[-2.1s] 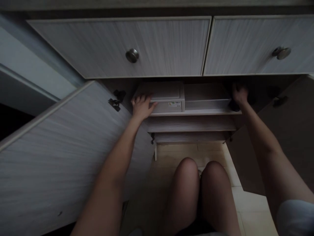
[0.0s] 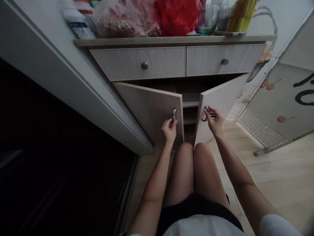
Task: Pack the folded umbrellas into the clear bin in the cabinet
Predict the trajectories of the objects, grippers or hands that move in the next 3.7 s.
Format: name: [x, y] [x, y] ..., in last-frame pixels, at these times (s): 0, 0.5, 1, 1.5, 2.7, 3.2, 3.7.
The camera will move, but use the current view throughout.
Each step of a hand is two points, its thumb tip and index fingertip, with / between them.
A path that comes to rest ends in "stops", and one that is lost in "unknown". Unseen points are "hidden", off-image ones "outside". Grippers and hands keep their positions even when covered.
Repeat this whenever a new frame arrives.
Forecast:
left hand: [175, 120]/[175, 120] [183, 104]/[184, 106] [183, 101]/[183, 103] [182, 101]/[181, 100] unknown
right hand: [206, 111]/[206, 107] [190, 97]/[192, 94] stops

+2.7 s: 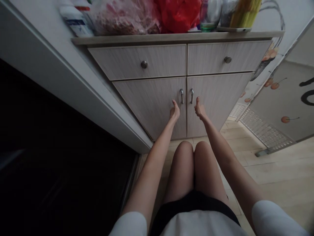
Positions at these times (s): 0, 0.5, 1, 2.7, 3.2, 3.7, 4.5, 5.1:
clear plastic bin: [192, 89] [192, 89] [192, 89] [192, 89] [192, 89] [192, 89] [193, 91] [200, 102]
light wood cabinet door: [154, 107] [154, 107] [154, 108] [101, 138] [97, 136] stops
light wood cabinet door: [217, 103] [217, 103] [218, 104] hidden [258, 117] stops

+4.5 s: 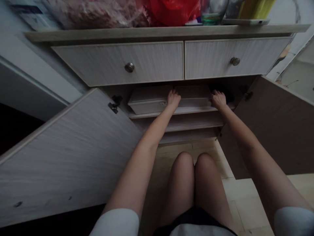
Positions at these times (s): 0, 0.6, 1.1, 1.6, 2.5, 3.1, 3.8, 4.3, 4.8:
clear plastic bin: [193, 97] [201, 116] [195, 155] [194, 151] [195, 150] [194, 152] [194, 152] [194, 150] [194, 149]
plaid folded umbrella: hidden hidden hidden hidden [215, 97] [196, 145] [192, 143] stops
left hand: [178, 97]/[181, 98] [176, 129]/[179, 129] [168, 170]/[171, 171] [168, 154]/[171, 146] [168, 154]/[169, 147] stops
right hand: [210, 99]/[210, 99] [228, 127]/[227, 129] [223, 163]/[224, 166] [218, 154]/[219, 148] [214, 105]/[222, 99] [213, 146]/[209, 139] [206, 133]/[206, 129] [219, 100]/[224, 98] unknown

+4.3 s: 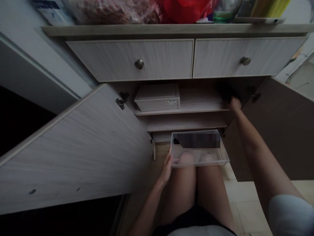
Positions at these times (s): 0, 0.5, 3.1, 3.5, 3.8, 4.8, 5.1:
dark blue patterned folded umbrella: [226, 94] hidden [199, 149] stops
navy folded umbrella: hidden hidden [228, 98] [217, 134] [205, 156] [201, 158] [202, 158]
left hand: [172, 153]/[171, 146] [172, 153]/[171, 146] [173, 153]/[173, 146] [173, 153]/[174, 145] [174, 153]/[174, 145] [153, 124]/[152, 123] [137, 94]/[135, 100]

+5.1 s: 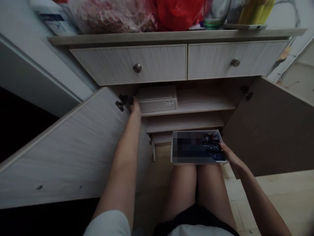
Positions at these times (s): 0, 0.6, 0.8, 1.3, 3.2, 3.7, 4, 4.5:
white plastic drawer case: [156, 100] [162, 106] [161, 106] [155, 118] [189, 134] [188, 110] [188, 106] [187, 102]
clear plastic bin: [198, 147] [199, 147] [199, 147] [218, 145] hidden hidden hidden hidden
plaid folded umbrella: [198, 138] [198, 138] [198, 138] [215, 135] hidden hidden hidden hidden
dark blue patterned folded umbrella: [198, 146] [199, 146] [199, 146] [216, 144] hidden hidden hidden hidden
navy folded umbrella: [199, 155] [200, 155] [200, 155] [218, 155] hidden hidden hidden hidden
left hand: [136, 97]/[134, 102] [137, 104]/[141, 110] [137, 104]/[144, 111] [130, 124]/[136, 123] [163, 143]/[166, 142] [174, 123]/[171, 120] [175, 116]/[171, 113] [182, 117]/[175, 106]
right hand: [220, 143]/[212, 140] [220, 142]/[213, 141] [219, 142]/[213, 141] [242, 143]/[236, 142] unknown

